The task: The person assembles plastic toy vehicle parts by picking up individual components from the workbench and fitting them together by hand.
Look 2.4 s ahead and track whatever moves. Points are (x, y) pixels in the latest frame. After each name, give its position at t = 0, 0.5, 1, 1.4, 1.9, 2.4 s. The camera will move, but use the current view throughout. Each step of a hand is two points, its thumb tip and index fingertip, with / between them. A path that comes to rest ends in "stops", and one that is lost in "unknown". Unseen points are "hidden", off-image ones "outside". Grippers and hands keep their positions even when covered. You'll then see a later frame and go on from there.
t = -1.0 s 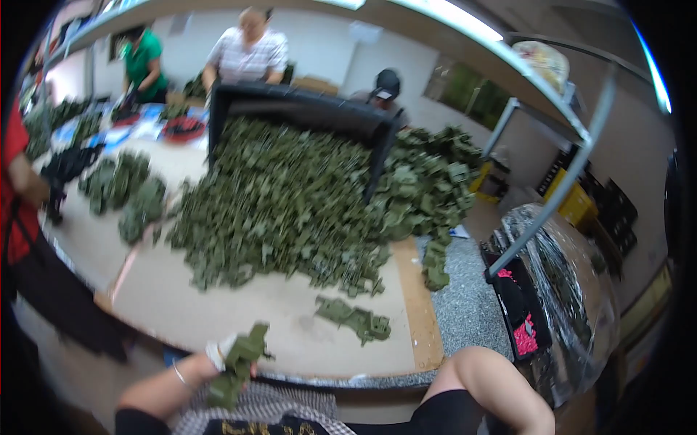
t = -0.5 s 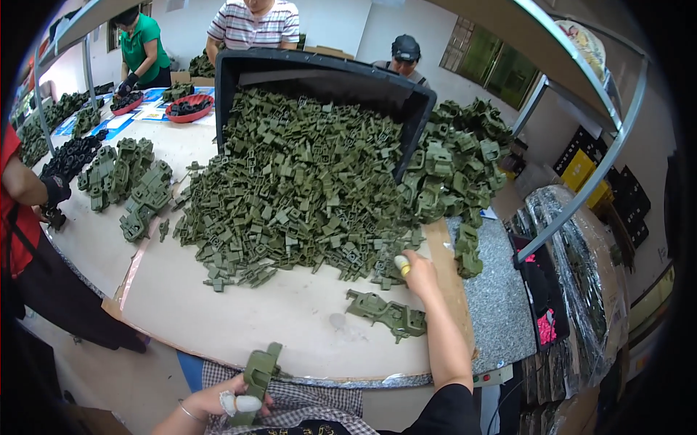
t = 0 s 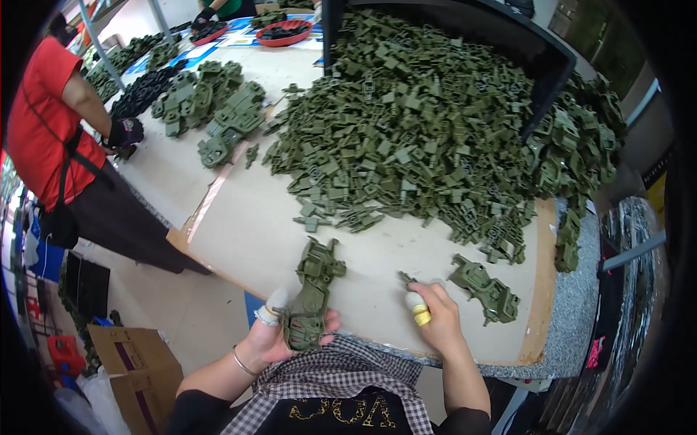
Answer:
olive green toy vehicle body: (311, 296) (322, 277) (341, 296) (356, 307) (360, 299) (337, 273)
left hand: (281, 285)/(326, 297) (289, 291)/(313, 281) (316, 320)/(311, 280) (311, 314)/(315, 285) (311, 308)/(314, 275) (292, 310)/(304, 278)
right hand: (420, 303)/(417, 286) (345, 347)/(336, 331) (334, 330)/(332, 320) (331, 326)/(329, 310) (327, 321)/(329, 304) (329, 320)/(329, 307)

